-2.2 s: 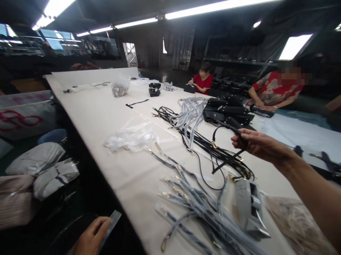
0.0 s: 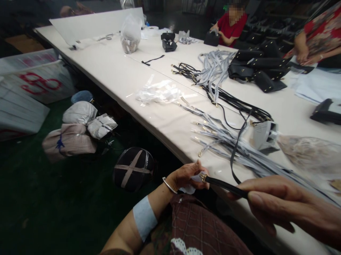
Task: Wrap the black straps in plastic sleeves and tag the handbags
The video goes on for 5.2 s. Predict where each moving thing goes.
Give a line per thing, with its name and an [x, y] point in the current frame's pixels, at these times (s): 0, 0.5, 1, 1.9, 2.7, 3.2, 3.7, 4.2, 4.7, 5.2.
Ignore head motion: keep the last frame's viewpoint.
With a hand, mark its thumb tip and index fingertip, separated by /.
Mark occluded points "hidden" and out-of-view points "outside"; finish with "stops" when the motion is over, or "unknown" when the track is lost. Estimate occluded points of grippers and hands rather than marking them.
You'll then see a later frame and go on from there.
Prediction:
black strap with gold clasps: [232, 166] [229, 164] [228, 169] [234, 172] [253, 180] [288, 202] [277, 188] [268, 191] [294, 196] [284, 197]
translucent plastic sleeve: [192, 183] [178, 183] [201, 183] [214, 183] [230, 194] [236, 206] [235, 202] [235, 203] [241, 209] [239, 215]
left hand: [199, 160]/[206, 184] [206, 180]/[203, 182] [202, 189]/[197, 181] [215, 187]/[208, 179] [231, 197]/[233, 202] [233, 206]/[237, 211] [233, 205]/[239, 208] [233, 208]/[238, 211] [241, 214]/[246, 214] [235, 209]/[237, 212]
right hand: [249, 196]/[234, 210] [222, 187]/[225, 199] [212, 191]/[212, 196] [217, 198]/[209, 189] [249, 214]/[243, 208] [250, 212]/[243, 218] [249, 221]/[249, 226] [247, 206]/[237, 214] [245, 214]/[248, 220] [249, 220]/[246, 220]

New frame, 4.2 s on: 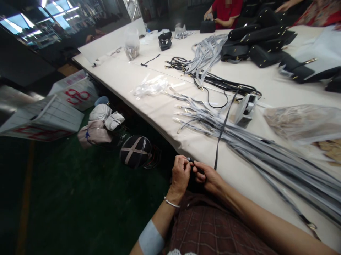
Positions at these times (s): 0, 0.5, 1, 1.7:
black strap with gold clasps: [217, 150] [239, 152] [230, 153] [238, 161]
translucent plastic sleeve: [189, 160] [194, 165] [190, 169] [193, 170]
left hand: [186, 164]/[189, 166] [192, 168]/[197, 169] [188, 164]/[190, 167] [191, 167]/[192, 171]
right hand: [195, 160]/[191, 169] [198, 169]/[199, 174] [196, 171]/[197, 174] [199, 175]/[201, 182]

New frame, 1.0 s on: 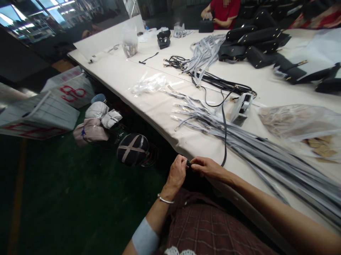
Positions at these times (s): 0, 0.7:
black strap with gold clasps: [225, 149] [233, 156]
right hand: [193, 167]/[193, 169] [195, 170]/[198, 177]

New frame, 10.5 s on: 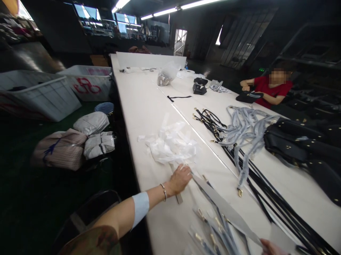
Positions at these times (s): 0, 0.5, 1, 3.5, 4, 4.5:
translucent plastic sleeve: [226, 209] [239, 203] outside hidden hidden hidden
left hand: [190, 180]/[192, 179] [173, 142]/[173, 140] [185, 143]/[185, 146] unknown

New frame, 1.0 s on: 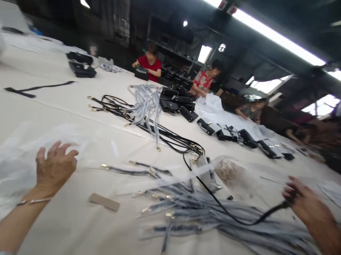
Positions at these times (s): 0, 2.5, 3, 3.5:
black strap with gold clasps: [234, 218] outside outside outside
translucent plastic sleeve: [205, 169] outside outside outside
right hand: [280, 176]/[273, 178] outside outside outside

